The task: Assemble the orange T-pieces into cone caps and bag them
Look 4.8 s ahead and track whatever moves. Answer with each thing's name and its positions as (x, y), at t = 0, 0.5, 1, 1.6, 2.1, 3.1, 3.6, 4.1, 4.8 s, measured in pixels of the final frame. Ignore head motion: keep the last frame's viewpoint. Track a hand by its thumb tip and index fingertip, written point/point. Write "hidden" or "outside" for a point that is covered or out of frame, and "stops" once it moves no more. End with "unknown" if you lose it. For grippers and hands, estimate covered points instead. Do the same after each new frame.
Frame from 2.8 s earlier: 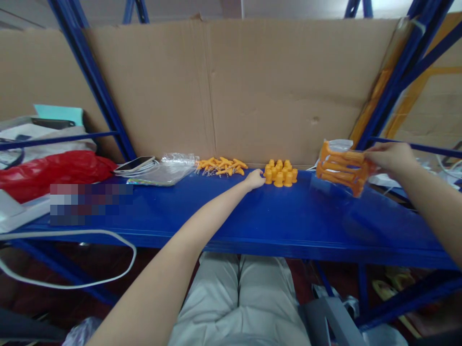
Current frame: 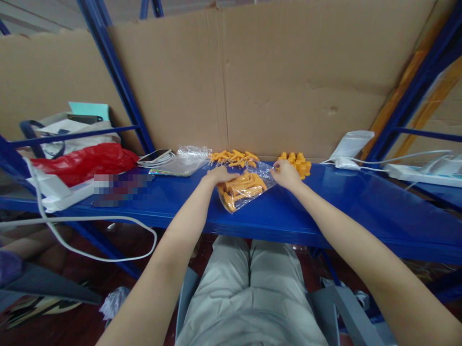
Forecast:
clear plastic bag with colorful header: (244, 185) (247, 176) (246, 168) (254, 161) (256, 163) (260, 158) (258, 148) (259, 142) (260, 137)
bunch of orange capped corkscrews: (242, 188) (246, 179) (247, 170) (254, 167) (257, 168) (260, 165) (258, 156) stops
left hand: (240, 176)/(231, 176) (241, 164)/(239, 164) (240, 156)/(244, 157) (240, 155)/(234, 147) (235, 140)/(242, 151) (248, 160)/(247, 158) (246, 134)/(248, 135) unknown
right hand: (271, 169)/(270, 169) (273, 168)/(266, 156) (259, 176)/(251, 158) (261, 160)/(264, 159) (268, 152)/(271, 163) (270, 142)/(279, 154) (269, 127)/(274, 133) (270, 115)/(272, 126) (268, 116)/(270, 115)

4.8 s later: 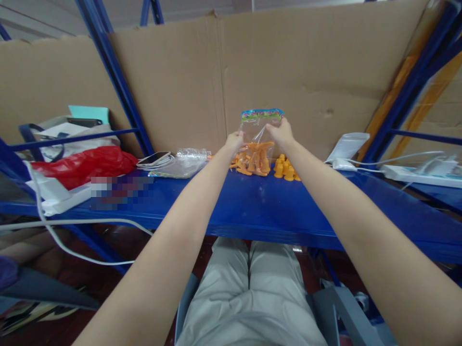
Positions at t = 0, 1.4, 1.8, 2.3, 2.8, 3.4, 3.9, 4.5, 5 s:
clear plastic bag with colorful header: (258, 139) (232, 96) (242, 111) (256, 149) (247, 160) (253, 168) (256, 168) (257, 174) (259, 172)
bunch of orange capped corkscrews: (254, 160) (250, 163) (253, 166) (257, 171) stops
left hand: (243, 132)/(246, 131) (206, 101)/(215, 104) (215, 95)/(230, 105) (239, 146)/(237, 145) unknown
right hand: (266, 119)/(268, 118) (249, 171)/(253, 178) (259, 157)/(256, 164) (276, 133)/(262, 147) (266, 154)/(265, 154) (265, 150)/(265, 157) (272, 145)/(269, 152) (270, 153)/(272, 156) (272, 148)/(275, 155)

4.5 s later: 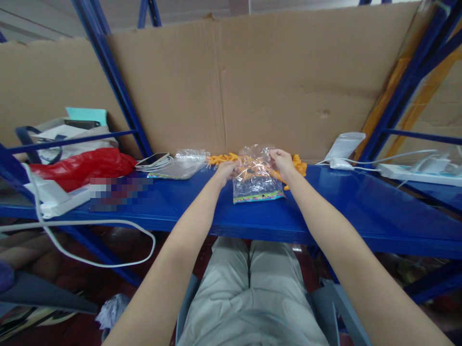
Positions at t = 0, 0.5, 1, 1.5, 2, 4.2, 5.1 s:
clear plastic bag with colorful header: (256, 174) (258, 172) (258, 170) (257, 170) (256, 172) (250, 129) (212, 126)
left hand: (241, 162)/(240, 165) (241, 155)/(239, 166) (239, 154)/(237, 166) (237, 151)/(237, 160) (232, 156)/(234, 160) (227, 144)/(229, 150) (188, 142)/(188, 136)
right hand: (269, 153)/(270, 156) (271, 148)/(274, 155) (275, 148)/(274, 153) (275, 144)/(276, 152) (274, 141)/(275, 153) unknown

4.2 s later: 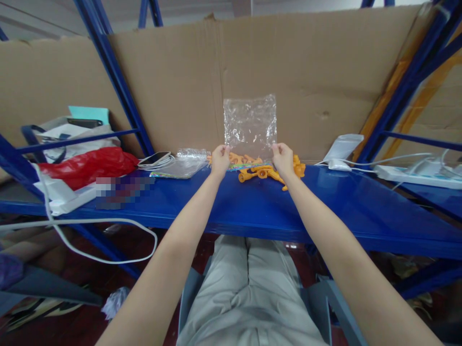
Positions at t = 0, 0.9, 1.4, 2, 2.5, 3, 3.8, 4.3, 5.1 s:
clear plastic bag with colorful header: (250, 132) (213, 128) (189, 151) (187, 161) (194, 161) (185, 163) stops
orange T-handle corkscrew: (283, 184) (283, 184) (283, 184) (283, 184) (283, 184) (280, 187) (255, 165) (249, 160) (247, 159)
orange cone cap: (274, 175) (274, 175) (274, 175) (274, 175) (274, 175) (272, 175) (272, 155) (267, 159) (266, 160)
left hand: (228, 144)/(230, 150) (190, 142)/(190, 136) unknown

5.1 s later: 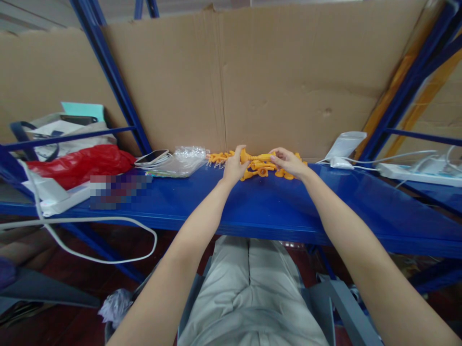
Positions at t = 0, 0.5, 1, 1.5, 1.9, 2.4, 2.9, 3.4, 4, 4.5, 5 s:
orange T-handle corkscrew: (248, 157) (247, 156) (247, 155) (248, 155) (247, 155) (247, 156) (247, 157) (251, 161) (251, 160) (255, 164) (257, 166)
left hand: (248, 161)/(246, 148) (244, 159)/(244, 144) (243, 159)/(244, 144) (245, 159)/(247, 142) (245, 159)/(245, 143) (246, 161)/(245, 148) (245, 162)/(244, 147) (247, 164)/(249, 149) (249, 163)/(249, 150) (257, 167)/(249, 160) (258, 171)/(254, 175)
right hand: (265, 156)/(269, 156) (269, 144)/(273, 156) (266, 147)/(273, 155) (264, 152)/(270, 156) (262, 152)/(270, 154) (263, 155)/(267, 156) (262, 161)/(266, 159) (262, 167)/(261, 166) (266, 165)/(264, 162) (274, 156)/(265, 155) (277, 155)/(268, 155)

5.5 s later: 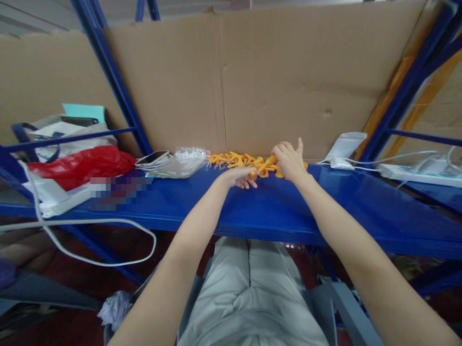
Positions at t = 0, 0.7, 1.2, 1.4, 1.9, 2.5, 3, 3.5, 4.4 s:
orange T-handle corkscrew: (258, 169) (260, 158) (250, 152) (251, 154) (254, 154) (257, 166) (258, 168) (267, 153) (265, 155)
orange cone cap: (272, 161) (290, 151) (280, 177) stops
left hand: (260, 174)/(257, 179) (256, 166)/(258, 172) (248, 157)/(251, 160) (249, 159)/(252, 161) (253, 161)/(252, 160) (254, 169)/(259, 161) (252, 165)/(257, 159) (261, 167)/(261, 167) (266, 172)/(266, 173)
right hand: (279, 156)/(270, 154) (286, 151)/(291, 149) (277, 177)/(281, 177) (278, 176)/(281, 175) (282, 166)/(283, 164) (263, 170)/(267, 175) (256, 179)/(264, 184) (261, 161)/(269, 169) (258, 162)/(261, 172)

